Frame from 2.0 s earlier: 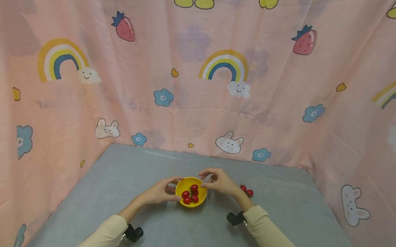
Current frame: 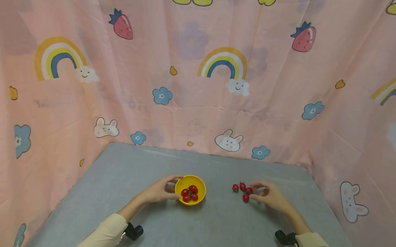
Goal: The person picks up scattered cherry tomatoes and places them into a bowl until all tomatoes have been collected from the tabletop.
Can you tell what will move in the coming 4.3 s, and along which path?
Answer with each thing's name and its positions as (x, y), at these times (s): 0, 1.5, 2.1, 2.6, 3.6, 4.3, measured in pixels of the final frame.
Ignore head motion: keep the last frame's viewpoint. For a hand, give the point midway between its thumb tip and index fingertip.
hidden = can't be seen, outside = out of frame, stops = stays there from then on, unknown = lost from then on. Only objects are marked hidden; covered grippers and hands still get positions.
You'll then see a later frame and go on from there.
red cherry tomato: (249, 191) (250, 191) (251, 191) (251, 190) (252, 191) (254, 184)

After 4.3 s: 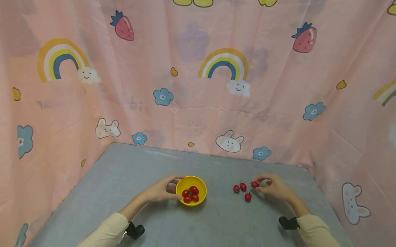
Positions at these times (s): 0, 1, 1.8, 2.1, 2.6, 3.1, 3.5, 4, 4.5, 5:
red cherry tomato: (255, 185) (228, 177) (212, 178) (207, 179) (199, 193) stops
right hand: (259, 185) (233, 178) (217, 178) (213, 180) (212, 182) (233, 183) (249, 186) (256, 193) (252, 197) (252, 196)

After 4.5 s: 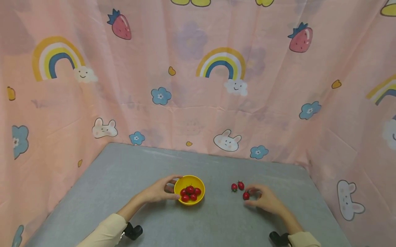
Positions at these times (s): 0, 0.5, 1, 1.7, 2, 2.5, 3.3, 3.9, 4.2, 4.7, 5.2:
red cherry tomato: (246, 196) (247, 195) (249, 192) (239, 185) (231, 184) (217, 179) (200, 179) (194, 185) stops
right hand: (249, 195) (249, 194) (251, 191) (243, 186) (235, 184) (222, 180) (204, 180) (216, 179) (231, 179) (248, 184) (246, 183)

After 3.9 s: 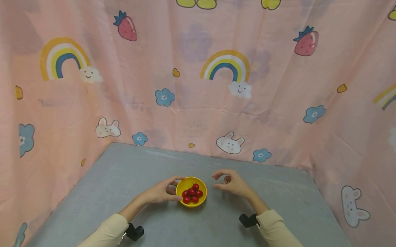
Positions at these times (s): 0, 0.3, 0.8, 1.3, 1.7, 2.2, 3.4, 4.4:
red cherry tomato: (243, 188) (243, 188) (243, 188) (243, 188) (243, 188) (245, 186) (232, 178) (208, 177)
right hand: (219, 181) (234, 181) (251, 187) (249, 186) (246, 187) (248, 185) (236, 178) (212, 178)

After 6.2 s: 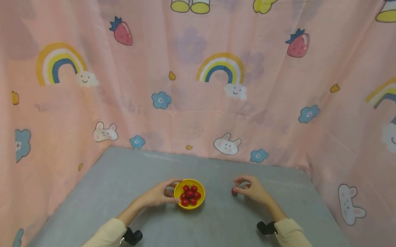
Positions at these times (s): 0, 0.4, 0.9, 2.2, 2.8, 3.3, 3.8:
red cherry tomato: (234, 191) (234, 191) (234, 190) (225, 181) (213, 183) (205, 183) (199, 189)
right hand: (238, 184) (240, 188) (238, 190) (228, 181) (217, 184) (209, 183) (207, 184)

